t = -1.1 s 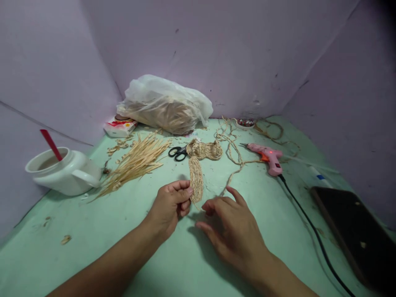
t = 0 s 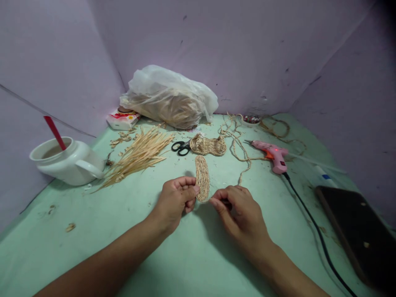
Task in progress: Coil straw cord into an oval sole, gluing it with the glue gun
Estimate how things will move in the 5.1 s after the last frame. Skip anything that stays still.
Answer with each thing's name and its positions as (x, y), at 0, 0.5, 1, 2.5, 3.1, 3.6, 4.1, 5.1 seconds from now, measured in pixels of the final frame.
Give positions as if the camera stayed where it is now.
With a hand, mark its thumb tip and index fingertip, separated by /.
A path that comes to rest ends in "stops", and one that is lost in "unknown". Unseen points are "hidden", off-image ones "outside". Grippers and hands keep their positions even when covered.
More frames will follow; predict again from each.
oval coiled straw cord sole: (202, 178) (203, 180) (206, 182) (215, 192) (215, 195) (214, 196) (214, 198) (205, 201)
left hand: (205, 186)/(199, 185) (206, 189)/(199, 186) (210, 191)/(202, 188) (214, 203)/(210, 200) (215, 205)/(209, 201) (212, 204)/(209, 202) (212, 206)/(208, 204) (202, 208)/(202, 198)
right hand: (214, 198)/(216, 206) (217, 195)/(217, 201) (220, 196)/(218, 199) (229, 191)/(229, 193) (229, 192)/(231, 196) (230, 190)/(235, 174) (232, 188)/(233, 177) (216, 203)/(211, 191)

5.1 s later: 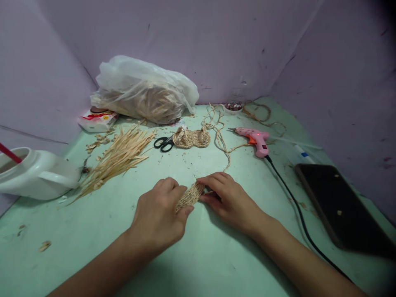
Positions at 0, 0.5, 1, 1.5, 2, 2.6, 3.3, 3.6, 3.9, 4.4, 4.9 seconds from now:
oval coiled straw cord sole: (190, 196) (191, 196) (191, 196) (190, 196) (181, 199) (183, 200) (182, 200) (185, 199) (186, 197) stops
left hand: (187, 204)/(187, 194) (184, 204)/(187, 197) (184, 204)/(188, 199) (185, 204)/(188, 201) (187, 205)/(188, 191) (179, 206)/(179, 205) (177, 204)/(183, 200) (181, 203)/(185, 202) (182, 201)/(187, 203) (181, 201)/(184, 207) (181, 199)/(184, 207)
right hand: (201, 196)/(194, 185) (207, 194)/(209, 197) (207, 188)/(207, 191) (206, 185)/(197, 184) (196, 200)/(190, 193) (190, 203)/(182, 189) (193, 201)/(181, 182) (197, 202)/(189, 196) (194, 199)/(187, 201) (193, 197)/(189, 201) (196, 197)/(190, 192)

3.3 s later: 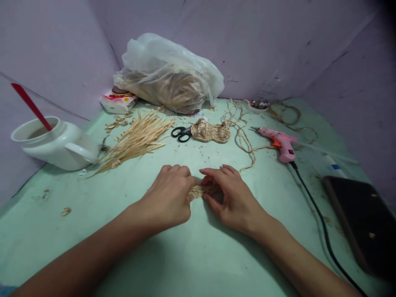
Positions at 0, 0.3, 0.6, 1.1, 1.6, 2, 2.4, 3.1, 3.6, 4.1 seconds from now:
oval coiled straw cord sole: (197, 191) (201, 191) (202, 189) (203, 186) (204, 187) (201, 188) (200, 190) (200, 189) (207, 187) (215, 186)
left hand: (192, 194)/(197, 192) (196, 194)/(199, 193) (198, 192)/(201, 195) (196, 192)/(198, 198) (197, 190)/(199, 198) (196, 193)/(202, 187) (196, 193)/(199, 194) (197, 192)/(199, 193) (196, 192)/(201, 190) (214, 190)/(219, 183)
right hand: (208, 195)/(199, 174) (214, 195)/(207, 189) (210, 192)/(202, 193) (210, 190)/(204, 193) (212, 191)/(207, 185) (212, 192)/(208, 184) (212, 192)/(208, 184) (212, 193)/(207, 184) (230, 189)/(227, 171) (227, 188)/(221, 170)

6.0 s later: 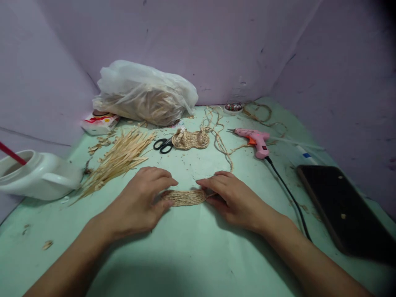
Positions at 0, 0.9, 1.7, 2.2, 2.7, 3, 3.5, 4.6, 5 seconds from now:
oval coiled straw cord sole: (186, 198) (182, 196) (189, 178) (207, 154) (186, 199) (185, 198) (188, 199) stops
left hand: (172, 196)/(180, 187) (154, 196)/(154, 198) (195, 181)/(189, 184) (212, 155)/(208, 149) (181, 202)/(185, 196) (180, 204)/(184, 193) (179, 194)/(182, 198) (180, 198)/(182, 205) (184, 200)/(184, 205)
right hand: (209, 198)/(196, 186) (188, 200)/(184, 184) (193, 173)/(202, 171) (215, 160)/(214, 155) (197, 193)/(189, 192) (203, 195)/(196, 193) (204, 196)/(196, 199) (206, 200)/(193, 188) (205, 196)/(194, 184)

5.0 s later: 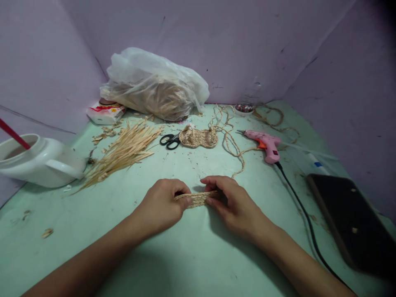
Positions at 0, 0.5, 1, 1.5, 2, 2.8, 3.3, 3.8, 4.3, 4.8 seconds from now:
pink hot glue gun: (267, 144) (267, 144) (265, 141) (289, 144) (250, 192) (238, 192) (237, 192) (238, 191) (237, 192) (242, 190)
oval coiled straw cord sole: (197, 199) (194, 195) (194, 190) (192, 186) (188, 186) stops
left hand: (191, 199)/(190, 204) (194, 191)/(190, 196) (191, 188)/(187, 192) (185, 184)/(184, 189) (181, 183)/(183, 188) stops
right hand: (212, 197)/(202, 184) (215, 188)/(211, 172) (262, 155)/(270, 157) (275, 172)/(270, 168) (243, 212)/(236, 197) (238, 211)/(231, 197) (239, 211)/(232, 199) (239, 211)/(231, 198) (237, 211)/(230, 197) (240, 208)/(237, 200)

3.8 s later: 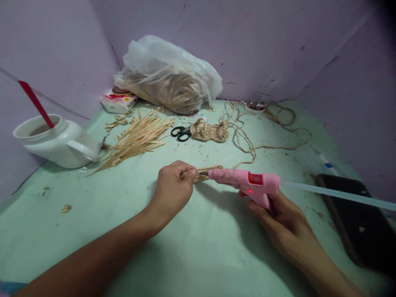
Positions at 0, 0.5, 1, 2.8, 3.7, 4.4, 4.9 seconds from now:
pink hot glue gun: (249, 183) (248, 184) (253, 182) hidden (272, 142) stops
left hand: (194, 171)/(198, 178) (195, 172)/(198, 178) (193, 170)/(196, 176) (188, 173)/(191, 180) (190, 178)/(192, 172) (190, 182)/(196, 179) (191, 182)/(196, 180)

